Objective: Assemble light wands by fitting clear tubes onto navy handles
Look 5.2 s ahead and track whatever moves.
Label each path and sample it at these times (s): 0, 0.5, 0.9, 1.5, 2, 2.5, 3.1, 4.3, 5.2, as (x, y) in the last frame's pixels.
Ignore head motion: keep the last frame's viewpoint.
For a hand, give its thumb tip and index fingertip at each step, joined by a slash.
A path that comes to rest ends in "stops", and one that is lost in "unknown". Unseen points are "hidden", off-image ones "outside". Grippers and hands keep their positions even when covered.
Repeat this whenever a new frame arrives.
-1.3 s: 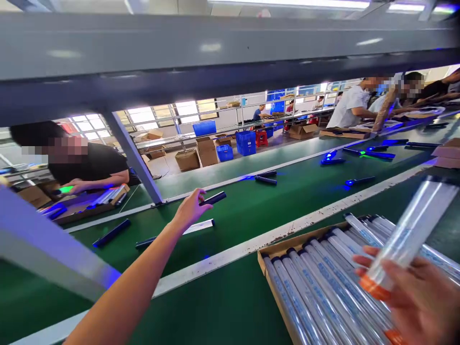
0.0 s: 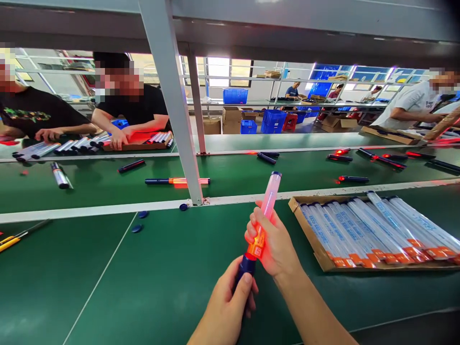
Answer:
clear tube with orange collar: (264, 215) (268, 209) (275, 211) (276, 208) (277, 207) (244, 212) (280, 215) (265, 176) (199, 173)
navy wand handle: (243, 283) (248, 278) (247, 273) (255, 279) (245, 267) (238, 286) (250, 307) (230, 172) (168, 178)
left hand: (254, 270)/(257, 272) (257, 269)/(260, 267) (258, 267)/(261, 262) (267, 271)/(269, 270) (257, 263)/(258, 257) (250, 214)/(246, 172) (259, 252)/(257, 233) (246, 178)/(243, 174) (280, 161)/(277, 159)
right hand: (257, 208)/(258, 205) (261, 204)/(259, 209) (265, 207)/(262, 212) (274, 188)/(269, 193) (266, 193)/(270, 200) (220, 240)/(223, 224) (258, 208)/(265, 207) (336, 197)/(326, 192) (392, 210)/(389, 212)

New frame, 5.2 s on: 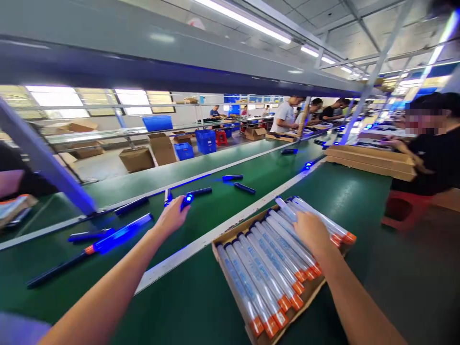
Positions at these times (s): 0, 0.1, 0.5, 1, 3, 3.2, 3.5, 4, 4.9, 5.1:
clear tube with orange collar: (302, 225) (300, 223) (222, 317) outside outside outside (185, 220) (156, 229) stops
navy wand handle: (185, 203) (177, 220) outside hidden hidden outside (149, 263) (104, 265) stops
clear tube with orange collar: hidden hidden hidden hidden hidden hidden hidden (299, 230) outside outside
left hand: (193, 207)/(191, 203) (183, 216)/(182, 213) outside unknown
right hand: (301, 221)/(300, 222) (300, 220)/(299, 222) (194, 319)/(211, 297) outside unknown

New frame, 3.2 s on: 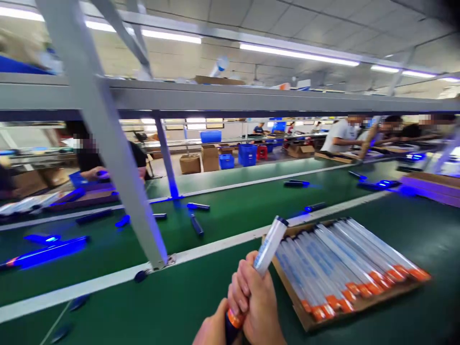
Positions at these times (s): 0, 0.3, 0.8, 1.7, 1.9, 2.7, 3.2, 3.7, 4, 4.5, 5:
clear tube with orange collar: (257, 271) (244, 206) (201, 218) stops
navy wand handle: (230, 333) (230, 224) outside stops
clear tube with orange collar: hidden hidden (345, 213) (265, 274) (231, 297) (209, 319) (206, 280) (210, 275) (225, 281) (246, 246) (223, 218)
navy wand handle: hidden (311, 199) (311, 199) outside outside outside hidden hidden outside (207, 304) (200, 220)
left hand: (240, 326)/(240, 307) (231, 227)/(227, 224) (279, 208)/(275, 203) (228, 335)/(237, 336) outside outside (180, 318)/(176, 237) (194, 307)/(196, 254) outside (226, 286)/(221, 284) (224, 213)/(221, 209)
right hand: (241, 255)/(246, 270) (299, 235)/(300, 224) (359, 247)/(355, 243) (254, 257)/(257, 256) (229, 273)/(232, 271) (211, 295)/(220, 303) (171, 320)/(184, 317) (184, 305)/(199, 298) (215, 273)/(225, 278) (246, 246)/(249, 239) (345, 253)/(347, 249)

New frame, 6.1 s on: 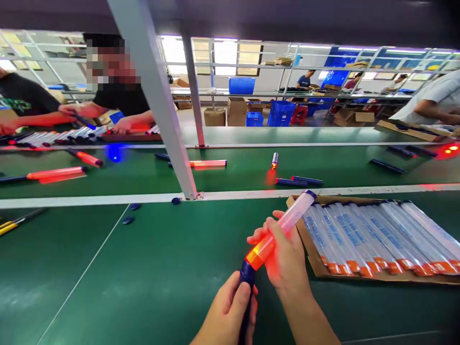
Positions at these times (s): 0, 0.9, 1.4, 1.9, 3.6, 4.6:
clear tube with orange collar: (281, 230) (255, 221) (245, 216) (235, 210) hidden (211, 175)
navy wand handle: (244, 299) (223, 282) (218, 282) (211, 282) hidden (177, 169)
clear tube with orange collar: hidden hidden hidden hidden (434, 226) (286, 207)
navy wand handle: hidden hidden hidden hidden (281, 163) (250, 276)
left hand: (250, 279)/(255, 296) (244, 275)/(240, 278) (225, 227)/(223, 170) (230, 221)/(237, 187) unknown
right hand: (272, 216)/(278, 213) (245, 211)/(255, 209) unknown

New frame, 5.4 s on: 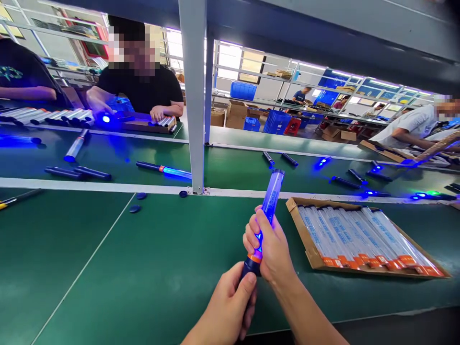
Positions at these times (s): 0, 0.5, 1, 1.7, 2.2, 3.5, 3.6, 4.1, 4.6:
clear tube with orange collar: (266, 217) (285, 223) (250, 215) (285, 169) (257, 178) (213, 173) stops
navy wand handle: (247, 286) hidden hidden (252, 186) (231, 169) (181, 167) stops
clear tube with orange collar: hidden hidden hidden hidden (390, 235) (285, 211) (286, 214) (279, 209) (262, 202)
navy wand handle: hidden hidden hidden (346, 160) (346, 160) (250, 269) (251, 271) (246, 259) (253, 263)
left hand: (262, 270)/(257, 292) (271, 240)/(248, 185) (263, 241)/(249, 205) (265, 190)/(257, 189) (266, 171)/(264, 167) (258, 275)/(259, 243) (259, 275)/(261, 243) (254, 258)/(251, 235) (274, 206)/(268, 176)
right hand: (260, 209)/(258, 214) (232, 233)/(242, 228) unknown

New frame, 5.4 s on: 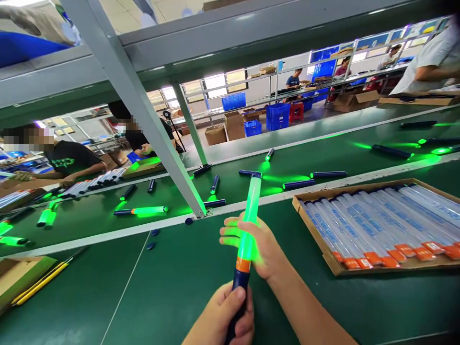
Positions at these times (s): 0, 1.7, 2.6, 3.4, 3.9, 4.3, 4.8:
clear tube with orange collar: (249, 223) (217, 183) stops
navy wand handle: (238, 305) (194, 198) stops
clear tube with orange collar: hidden hidden (244, 240) (248, 241) (248, 215) (212, 233) (238, 226)
navy wand handle: hidden (237, 195) (231, 309) (247, 318) (222, 277) (230, 292) (238, 307)
left hand: (240, 288)/(246, 308) (235, 198)/(231, 191) (239, 306)/(244, 291) (257, 312)/(260, 316) (223, 271)/(215, 229) (216, 236)/(219, 212) (258, 300)/(250, 306)

